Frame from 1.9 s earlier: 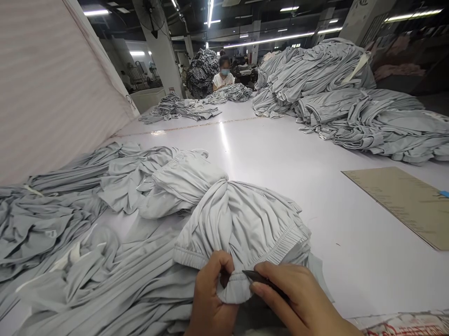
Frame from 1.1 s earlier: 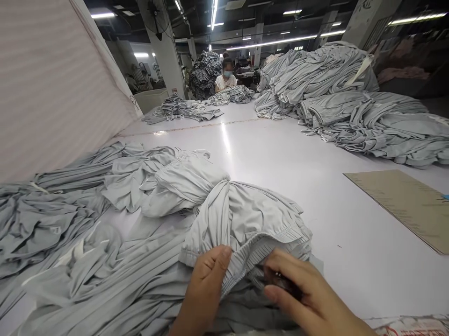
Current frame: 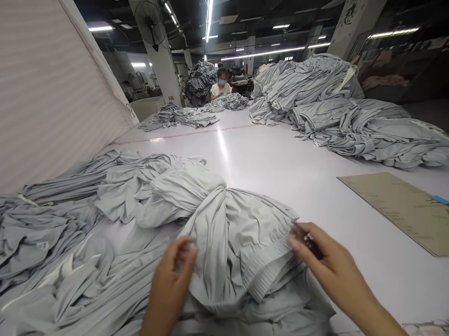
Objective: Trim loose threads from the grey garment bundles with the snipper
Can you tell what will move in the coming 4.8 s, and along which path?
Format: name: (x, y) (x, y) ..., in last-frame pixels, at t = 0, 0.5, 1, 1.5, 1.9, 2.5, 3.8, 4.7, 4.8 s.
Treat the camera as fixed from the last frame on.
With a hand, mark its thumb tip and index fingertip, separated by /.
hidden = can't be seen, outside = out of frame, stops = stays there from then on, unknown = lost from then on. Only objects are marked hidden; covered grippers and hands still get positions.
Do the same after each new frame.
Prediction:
black thread snipper: (307, 243) (272, 222) (322, 228) (299, 256) (280, 268) (304, 258) (268, 288) (267, 289) (265, 287)
tied bundle of grey garments: (235, 241) (240, 243) (252, 236) (247, 226) (247, 232) (244, 237) (242, 237) stops
left hand: (198, 249)/(193, 244) (248, 250)/(237, 209) (239, 219)/(234, 205) (257, 257)/(262, 253) (246, 275)/(256, 263) (216, 252)/(220, 248) (238, 281)/(238, 289) (236, 284)/(241, 292) (236, 285)/(240, 292)
right hand: (287, 238)/(288, 238) (263, 222)/(269, 233) (311, 225)/(308, 234) (283, 252)/(289, 265) (272, 267)/(283, 283) (283, 268)/(279, 256) (262, 294)/(269, 301) (262, 291)/(271, 309) (262, 289)/(269, 308)

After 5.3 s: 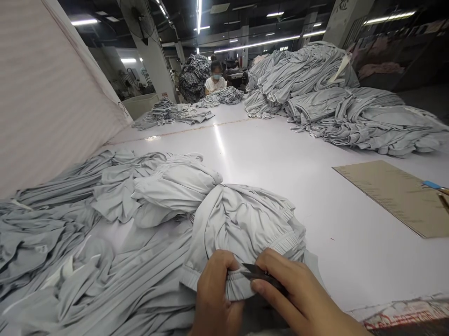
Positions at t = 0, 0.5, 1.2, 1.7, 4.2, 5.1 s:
black thread snipper: (261, 274) (277, 259) (268, 284) (257, 279) (317, 225) (306, 260)
tied bundle of grey garments: (236, 229) (237, 230) (239, 228) (238, 228) (242, 221) (243, 219)
left hand: (234, 274)/(235, 283) (241, 283)/(237, 277) (230, 254)/(222, 287) (233, 257)/(236, 282) (234, 225)/(226, 194) (249, 242)/(252, 215)
right hand: (254, 274)/(262, 290) (265, 260)/(266, 259) (261, 290)/(249, 281) (247, 281)/(258, 301) (302, 220)/(298, 227) (296, 253)/(288, 250)

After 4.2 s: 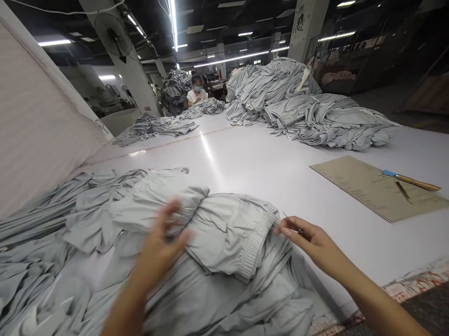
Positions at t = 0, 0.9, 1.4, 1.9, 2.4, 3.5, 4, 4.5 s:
black thread snipper: (296, 229) (295, 264) (294, 261) (294, 263) (306, 240) (258, 263) (262, 285) (246, 282)
tied bundle of grey garments: (226, 235) (230, 231) (223, 233) (226, 245) (231, 240) (222, 234) (223, 240) (223, 240)
left hand: (218, 241)/(208, 209) (239, 254)/(239, 225) (208, 227)/(206, 219) (229, 311)/(231, 260) (254, 281)/(267, 274) (215, 279)/(219, 264) (223, 279)/(217, 280) (223, 284)/(221, 283)
right hand: (283, 226)/(281, 233) (284, 259)/(278, 256) (283, 257)/(278, 255) (284, 258)/(279, 257) (289, 234)/(284, 234) (260, 265)/(242, 259) (245, 288)/(248, 293) (235, 282)/(243, 295)

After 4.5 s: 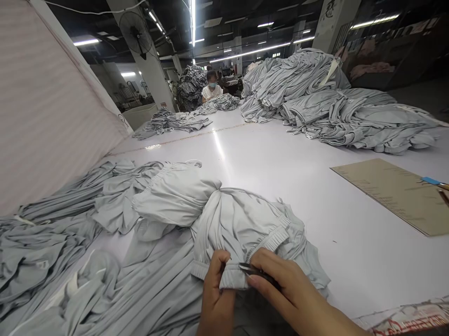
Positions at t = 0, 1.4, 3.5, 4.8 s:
black thread snipper: (260, 273) (263, 279) (318, 216) (280, 254)
left hand: (236, 273)/(234, 271) (222, 248)/(226, 273) unknown
right hand: (248, 272)/(256, 286) (250, 286)/(256, 294) (308, 214)/(309, 227) (280, 253)/(266, 248)

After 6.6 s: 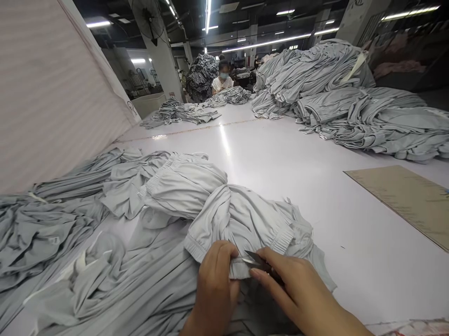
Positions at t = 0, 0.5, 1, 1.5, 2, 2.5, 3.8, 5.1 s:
black thread snipper: (262, 264) (281, 267) (253, 276) (300, 229) (288, 202) (232, 242) (297, 220) (277, 262)
tied bundle of grey garments: (241, 226) (242, 224) (242, 226) (241, 229) (232, 224) (238, 216) (234, 228) (238, 226)
left hand: (228, 266)/(239, 261) (234, 234)/(232, 258) (239, 242)/(229, 268) (199, 227)/(191, 236) (182, 164)/(174, 150) (207, 170)/(199, 172) (279, 273)/(281, 271) (243, 262)/(248, 252)
right hand: (254, 267)/(263, 279) (264, 259)/(267, 262) (247, 278)/(255, 290) (286, 222)/(294, 230) (275, 200)/(276, 212) (233, 248)/(231, 247) (282, 216)/(287, 224) (267, 262)/(269, 268)

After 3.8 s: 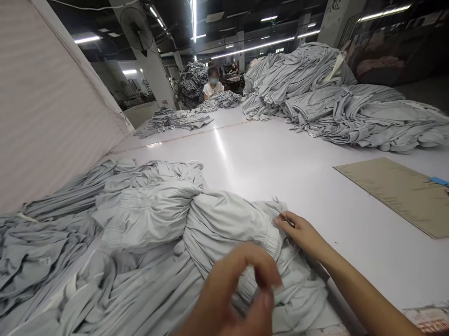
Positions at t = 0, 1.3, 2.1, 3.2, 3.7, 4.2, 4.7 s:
black thread snipper: (288, 220) (265, 266) (266, 263) (262, 272) (280, 260) (271, 257) (272, 275)
tied bundle of grey garments: (228, 233) (227, 233) (227, 235) (227, 236) (223, 241) stops
left hand: (258, 278)/(261, 276) (233, 269)/(236, 259) (232, 270)/(237, 259) (233, 275)/(234, 264) (189, 245)/(189, 237) (226, 286)/(236, 271) (229, 274)/(225, 274)
right hand: (273, 218)/(278, 225) (255, 267)/(258, 273) (256, 264)/(258, 276) (253, 274)/(260, 288) (259, 275)/(255, 251) (273, 258)/(257, 252) (262, 278)/(261, 279)

